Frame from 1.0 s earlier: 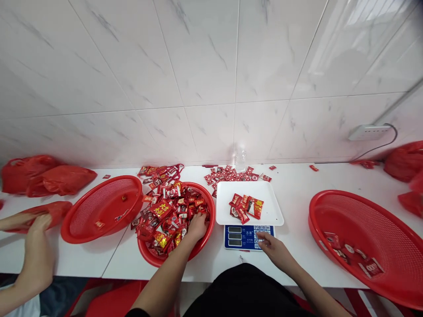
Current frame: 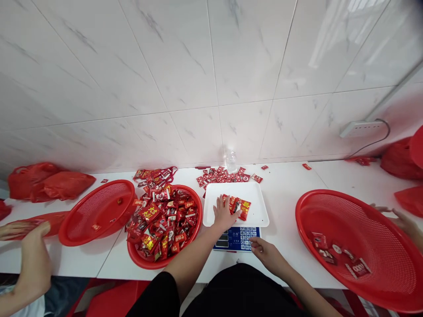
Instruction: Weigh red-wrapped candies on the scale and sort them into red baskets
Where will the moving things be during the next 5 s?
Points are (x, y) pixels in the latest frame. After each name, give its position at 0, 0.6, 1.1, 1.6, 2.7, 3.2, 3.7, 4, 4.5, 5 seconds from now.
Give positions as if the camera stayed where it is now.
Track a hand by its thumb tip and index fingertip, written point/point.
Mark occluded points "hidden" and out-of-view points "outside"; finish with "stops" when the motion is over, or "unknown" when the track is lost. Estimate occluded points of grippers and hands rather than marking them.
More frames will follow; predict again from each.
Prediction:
bunch of red and yellow candy packets: (242, 208) (241, 207) (240, 208) (239, 208) hidden (257, 232) (259, 235) stops
left hand: (240, 212)/(229, 197) (244, 210)/(235, 198) (242, 209)/(236, 203) (240, 209)/(236, 205) unknown
right hand: (253, 249)/(248, 242) (260, 253)/(254, 246) (261, 252)/(256, 246) (262, 251)/(256, 245) (253, 245)/(249, 240) (259, 226)/(250, 221) (263, 224)/(251, 224) (266, 223)/(254, 223) (265, 224)/(253, 227) (263, 226)/(254, 227)

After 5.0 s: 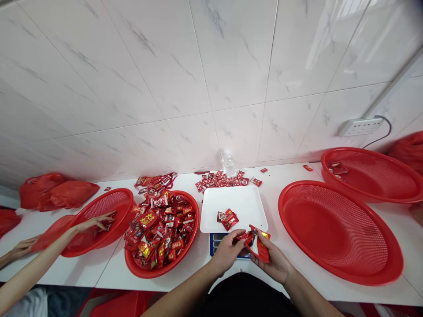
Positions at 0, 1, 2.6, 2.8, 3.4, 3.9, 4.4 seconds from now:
bunch of red and yellow candy packets: (257, 244) (257, 245) (313, 230) (310, 227) (295, 219) stops
bunch of small red-wrapped candies: (228, 218) (228, 218) (230, 218) (230, 217) (232, 216) (234, 217) (239, 211)
left hand: (247, 239)/(248, 232) (247, 241)/(248, 236) (231, 224)/(223, 209) (233, 224)/(226, 208) (234, 225)/(232, 213) (233, 224)/(231, 217) (240, 220)/(238, 206)
right hand: (259, 231)/(250, 233) (257, 235)/(250, 233) (315, 224)/(313, 222) (312, 226)/(319, 223) (301, 222)/(306, 215) (287, 224)/(287, 216) (272, 229)/(270, 223)

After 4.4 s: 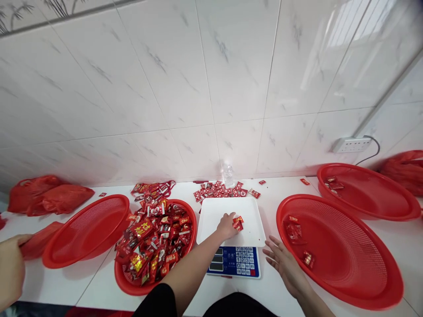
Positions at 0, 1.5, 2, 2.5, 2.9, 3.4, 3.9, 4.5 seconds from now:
bunch of small red-wrapped candies: (238, 223) (309, 250) stops
handful of red and white candies: hidden hidden hidden hidden hidden (179, 228) (235, 243) (240, 249)
left hand: (238, 233)/(236, 217) (186, 233)/(186, 224) (193, 239)/(189, 228) (194, 237)/(192, 235) (184, 231)/(184, 230) (179, 223)/(178, 222) (238, 239)/(237, 235) (237, 237)/(235, 235)
right hand: (271, 243)/(270, 236) (311, 245)/(306, 234) (304, 242)/(300, 233) (266, 242)/(262, 234) (262, 248)/(258, 241) (259, 250)/(255, 243) (250, 248)/(246, 241) (252, 247)/(248, 248)

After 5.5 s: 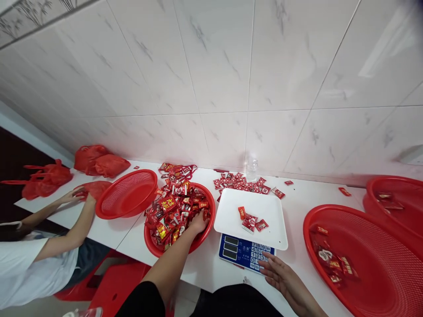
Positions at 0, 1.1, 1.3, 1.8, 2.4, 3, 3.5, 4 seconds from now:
left hand: (209, 219)/(204, 210) (208, 227)/(206, 223) (208, 223)/(207, 223) (203, 206)/(204, 206) (241, 214)/(241, 210) (249, 222)/(242, 204) (241, 222)/(236, 208) (263, 230)/(257, 212)
right hand: (270, 255)/(263, 252) (267, 257)/(262, 254) (268, 255)/(262, 253) (269, 255)/(262, 253) (271, 257)/(265, 255) (272, 247)/(269, 239) (253, 232)/(254, 217) (265, 241)/(265, 231)

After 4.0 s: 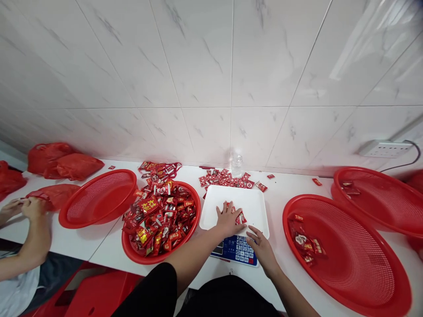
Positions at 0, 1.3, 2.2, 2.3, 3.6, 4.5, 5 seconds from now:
handful of red and white candies: (235, 214) (199, 207) (105, 196) stops
left hand: (247, 226)/(242, 209) (201, 193)/(200, 200) unknown
right hand: (248, 237)/(249, 226) (240, 256)/(239, 250) (213, 249)/(216, 247) (212, 249)/(215, 247) (230, 237)/(229, 225) (224, 240)/(224, 235) (223, 241)/(223, 236)

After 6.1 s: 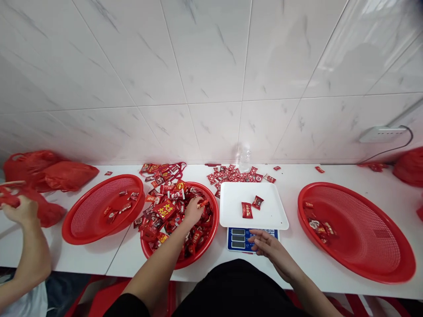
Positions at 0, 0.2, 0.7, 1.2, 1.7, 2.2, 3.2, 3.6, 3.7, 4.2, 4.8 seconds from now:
handful of red and orange candies: (252, 207) (252, 207) (245, 207) (245, 205) (242, 205) (240, 205) (244, 208) (241, 211) (240, 210) (240, 211) (236, 210)
left hand: (203, 206)/(204, 200) (211, 197)/(210, 192) (237, 204)/(233, 195) (235, 211)/(237, 198) (236, 213)/(235, 199) (241, 222)/(237, 201) (245, 215)/(241, 196) (231, 212)/(229, 203) (228, 214)/(227, 206) (241, 216)/(244, 216) (221, 217)/(223, 218)
right hand: (257, 238)/(251, 232) (257, 237)/(250, 231) (260, 236)/(255, 231) (246, 226)/(242, 213) (253, 204)/(252, 195) (245, 204)/(244, 191) (252, 211)/(250, 201) (252, 208)/(248, 201) (254, 207)/(250, 202) (247, 217)/(242, 214) (238, 221)/(238, 209)

